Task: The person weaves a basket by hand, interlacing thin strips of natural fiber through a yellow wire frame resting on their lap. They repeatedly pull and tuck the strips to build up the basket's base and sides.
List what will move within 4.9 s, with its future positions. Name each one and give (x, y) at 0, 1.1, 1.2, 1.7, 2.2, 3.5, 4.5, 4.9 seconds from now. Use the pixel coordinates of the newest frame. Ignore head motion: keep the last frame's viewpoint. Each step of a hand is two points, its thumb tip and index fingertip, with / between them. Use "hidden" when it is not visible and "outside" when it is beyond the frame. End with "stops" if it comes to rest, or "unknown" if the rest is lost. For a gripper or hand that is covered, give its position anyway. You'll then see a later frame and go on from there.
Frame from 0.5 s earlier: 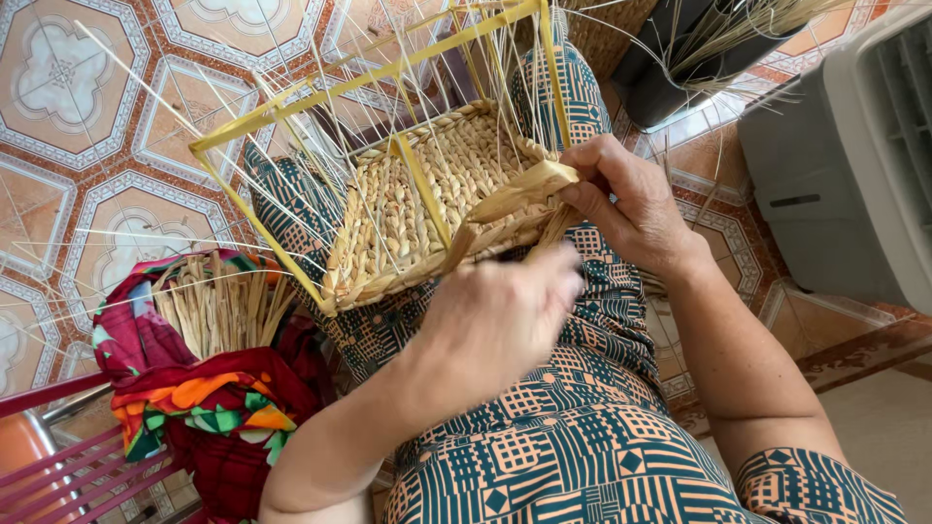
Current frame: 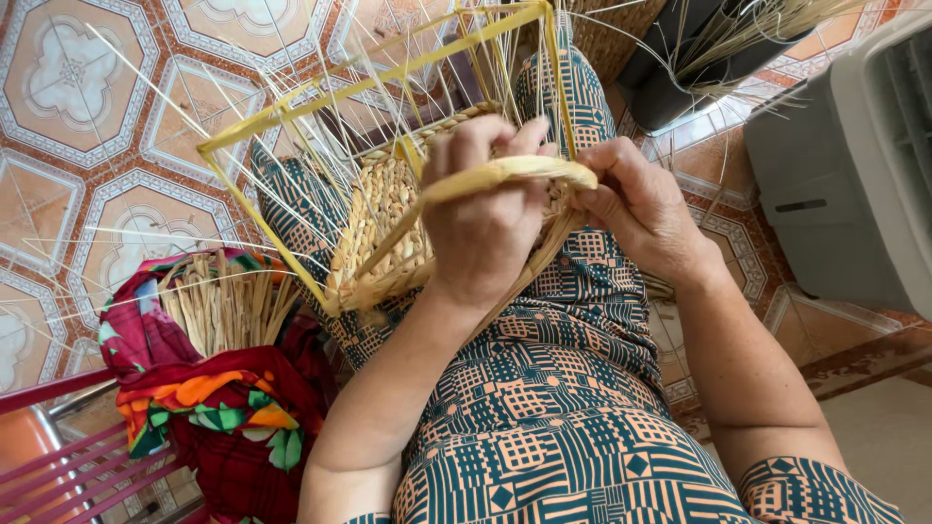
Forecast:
woven basket with yellow wire frame: (415, 182) (423, 190) (425, 186) (432, 189) (428, 177) (435, 191) (431, 177) (431, 188)
thick tan fiber strip: (473, 178) (390, 280) (516, 230) (510, 231) (518, 242) (533, 247) (452, 268) (371, 234)
thick tan fiber strip: (530, 269) (536, 270) (532, 272) (553, 243) (329, 165) (391, 285) (315, 384) (477, 267)
left hand: (560, 146)/(545, 124) (524, 264)/(492, 224) (509, 246)/(490, 228) (524, 268)/(515, 253) (473, 212)/(514, 222) (497, 277)/(508, 228) (518, 202)/(513, 190) (471, 282)/(422, 215)
right hand: (583, 190)/(584, 171) (562, 219)/(545, 189) (560, 186)/(578, 192) (612, 170)/(598, 150) (544, 204)/(549, 192) (596, 162)/(594, 153) (546, 202)/(538, 190) (514, 220)/(498, 206)

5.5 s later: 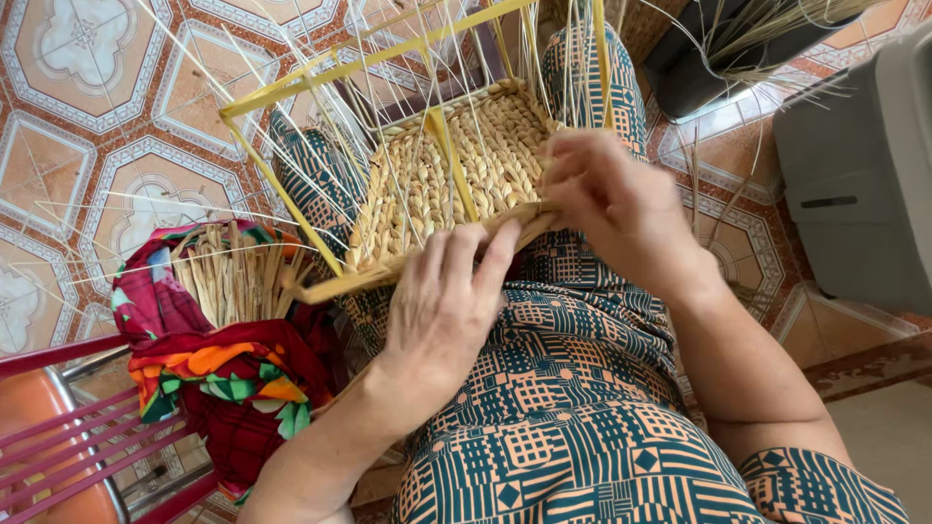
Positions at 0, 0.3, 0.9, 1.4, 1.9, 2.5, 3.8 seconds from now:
thick tan fiber strip: (386, 271) (477, 238) (502, 259) (479, 281) (444, 215) (398, 130) (396, 270)
thick tan fiber strip: (533, 230) (539, 198) (549, 138) (339, 298) (455, 252) (358, 295) (427, 293)
left hand: (500, 293)/(504, 230) (455, 267)/(448, 234) (528, 218)/(524, 211) (441, 283)/(443, 248) (446, 266)/(441, 243) (477, 245)/(475, 236) (360, 279)/(349, 283)
right hand: (557, 188)/(557, 162) (516, 232)/(510, 203) (534, 185)/(537, 175) (510, 203)/(517, 199) (488, 261)/(477, 218) (513, 202)/(521, 173) (512, 220)/(497, 203)

